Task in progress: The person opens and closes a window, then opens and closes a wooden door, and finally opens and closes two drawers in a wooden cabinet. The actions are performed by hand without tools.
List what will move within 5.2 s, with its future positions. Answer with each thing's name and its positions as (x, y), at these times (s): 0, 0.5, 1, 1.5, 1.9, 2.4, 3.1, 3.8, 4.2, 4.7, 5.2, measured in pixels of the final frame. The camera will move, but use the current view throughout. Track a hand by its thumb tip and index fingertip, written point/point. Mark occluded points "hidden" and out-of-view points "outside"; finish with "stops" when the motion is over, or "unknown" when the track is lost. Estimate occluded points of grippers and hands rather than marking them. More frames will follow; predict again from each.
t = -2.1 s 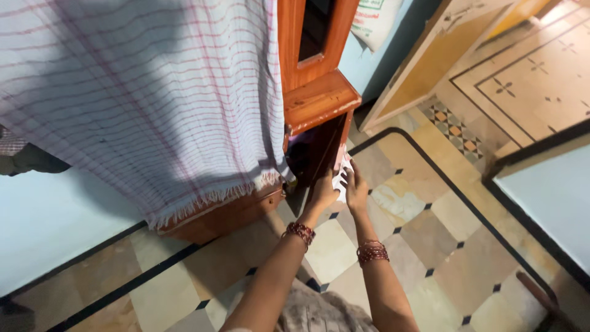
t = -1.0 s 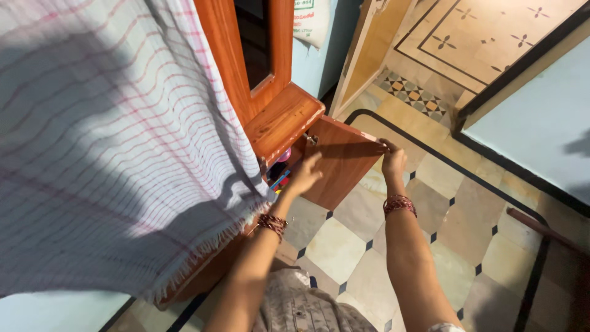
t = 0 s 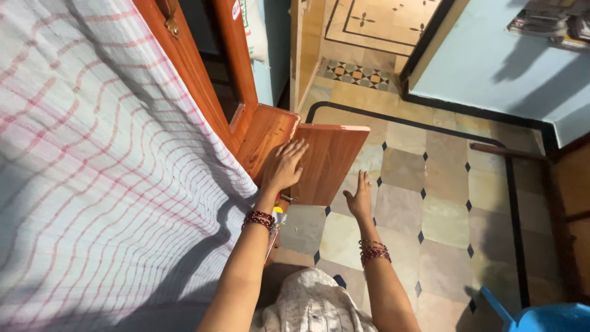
tall narrow wooden cabinet door: (327, 164) (333, 170) (329, 184) (311, 179) (313, 172) (309, 169) stops
wooden drawer with brass handle: (233, 277) (233, 277) (233, 277) (233, 277) (233, 277) (233, 277) (233, 277) (233, 277) (233, 277) (233, 277) (228, 237)
left hand: (300, 166)/(307, 143) (309, 168)/(313, 146) (316, 176)/(320, 157) (328, 206)/(320, 196) (306, 210)/(297, 204) (293, 206)/(273, 184) (283, 258)/(275, 244) (255, 302)/(250, 292) (262, 260)/(260, 251) (240, 230)/(243, 229) (232, 225)/(233, 219)
right hand: (343, 190)/(362, 167) (358, 157)/(370, 132) (361, 162)/(360, 157) (322, 202)/(321, 185) (320, 194)/(311, 182) (305, 200)/(302, 183) (299, 254)/(298, 234) (285, 292)/(278, 279) (273, 239)/(268, 237) (251, 211)/(244, 217) (239, 213)/(238, 221)

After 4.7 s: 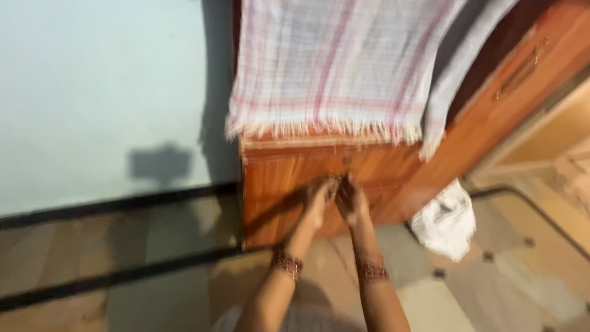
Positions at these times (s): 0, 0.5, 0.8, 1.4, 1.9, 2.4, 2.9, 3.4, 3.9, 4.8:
wooden drawer with brass handle: (332, 173) (317, 181) (316, 175) (323, 183) (329, 185) (328, 180) (329, 188) (316, 189) (323, 192) (315, 188)
left hand: (328, 186)/(330, 188) (321, 180)/(324, 178) (322, 178)/(324, 176) (326, 183)/(329, 184) (329, 188)/(333, 190) (321, 186)/(328, 185) (313, 185)/(288, 176) (305, 185)/(274, 188) (308, 193)/(276, 194) (302, 191)/(271, 193)
right hand: (350, 176)/(340, 177) (333, 175)/(328, 182) (334, 172)/(328, 176) (338, 179)/(333, 185) (341, 182)/(335, 190) (338, 177)/(333, 184) (337, 187)/(331, 192) (322, 166)/(332, 171) (341, 165)/(338, 176) (334, 162)/(331, 176)

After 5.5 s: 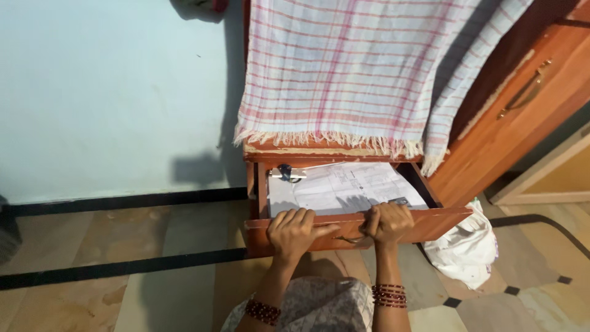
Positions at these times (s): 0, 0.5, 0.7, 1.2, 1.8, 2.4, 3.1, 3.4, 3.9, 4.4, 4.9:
wooden drawer with brass handle: (355, 231) (344, 211) (334, 189) (313, 155) (309, 156) (308, 126) stops
short wide wooden cabinet door: (324, 221) (324, 221) (324, 221) (324, 221) (324, 221) (316, 195) (307, 193) (305, 195) (300, 203) (290, 215) (279, 231)
left hand: (338, 227)/(305, 223) (331, 202)/(299, 202) (322, 183)/(292, 185) (312, 155)/(299, 128) (312, 158)/(307, 134) (334, 187)/(341, 166) (336, 193)/(335, 168) (332, 195)/(334, 171) (321, 209)/(327, 183) (311, 234)/(310, 210) (272, 275)/(282, 250)
right hand: (377, 202)/(372, 216) (368, 175)/(366, 191) (356, 156)/(354, 171) (347, 141)/(351, 135) (347, 149)/(349, 140) (369, 170)/(368, 157) (358, 182)/(366, 172) (355, 189)/(365, 183) (349, 207)/(354, 202) (330, 245)/(331, 234) (277, 290)/(284, 279)

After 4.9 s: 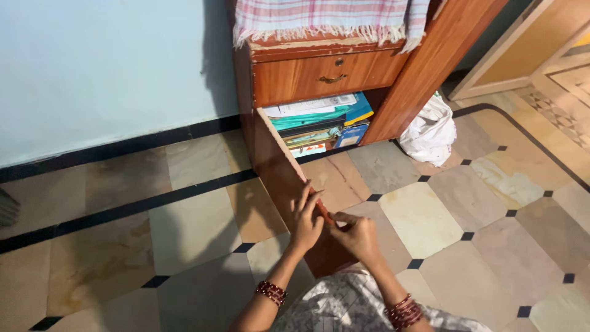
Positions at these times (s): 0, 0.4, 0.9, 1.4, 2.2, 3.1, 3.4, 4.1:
short wide wooden cabinet door: (290, 189) (288, 208) (272, 236) (210, 263) (256, 223) (303, 149) (298, 132) (286, 126)
left hand: (318, 218)/(322, 193) (324, 233)/(320, 220) (291, 273)/(289, 244) (226, 309)/(208, 285) (295, 262)/(293, 244) (342, 165)/(356, 145) (339, 134)/(354, 119) (333, 100)/(336, 82)
right hand: (331, 225)/(333, 215) (321, 253)/(324, 243) (292, 305)/(294, 288) outside (304, 305)/(300, 271) (373, 170)/(370, 154) (371, 139)/(372, 123) (346, 105)/(350, 84)

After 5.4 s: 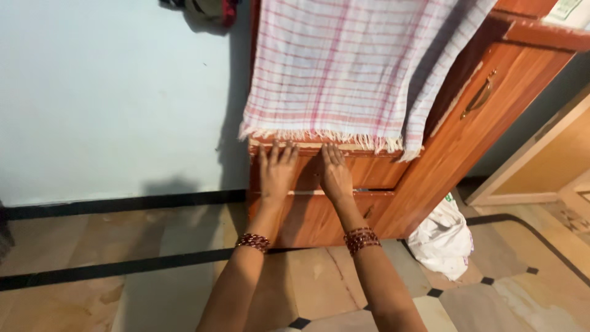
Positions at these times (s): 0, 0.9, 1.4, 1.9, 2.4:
left hand: (283, 160)/(295, 140) (268, 177)/(272, 149) (260, 237)/(260, 205) outside/(291, 317) outside
right hand: (328, 165)/(325, 140) (301, 180)/(310, 150) (307, 220)/(294, 197) outside/(339, 303) outside

